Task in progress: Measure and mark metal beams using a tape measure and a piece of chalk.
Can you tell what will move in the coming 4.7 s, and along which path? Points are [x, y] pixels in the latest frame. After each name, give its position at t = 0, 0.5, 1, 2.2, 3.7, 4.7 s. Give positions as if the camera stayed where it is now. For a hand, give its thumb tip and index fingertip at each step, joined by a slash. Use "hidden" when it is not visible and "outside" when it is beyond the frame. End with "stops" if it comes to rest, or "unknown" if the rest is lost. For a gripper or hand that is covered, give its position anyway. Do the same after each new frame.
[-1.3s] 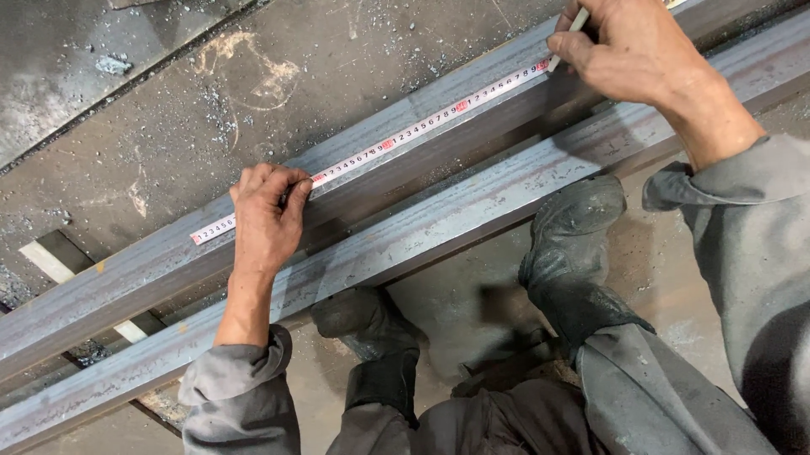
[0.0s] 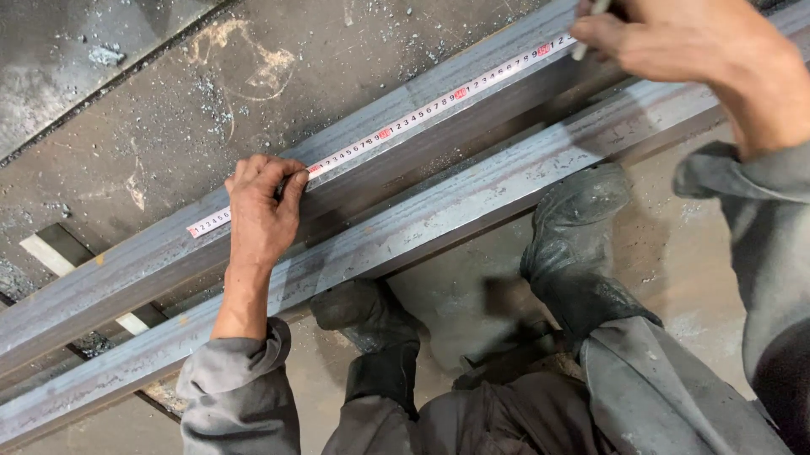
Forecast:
white tape measure with red marks: [430, 109] [444, 170] [417, 230] [420, 243] stops
white chalk stick: [591, 23] hidden hidden hidden [540, 189] [544, 188]
left hand: [306, 176]/[302, 169] [329, 245]/[327, 240] [313, 287]/[312, 283] [315, 292]/[310, 287] stops

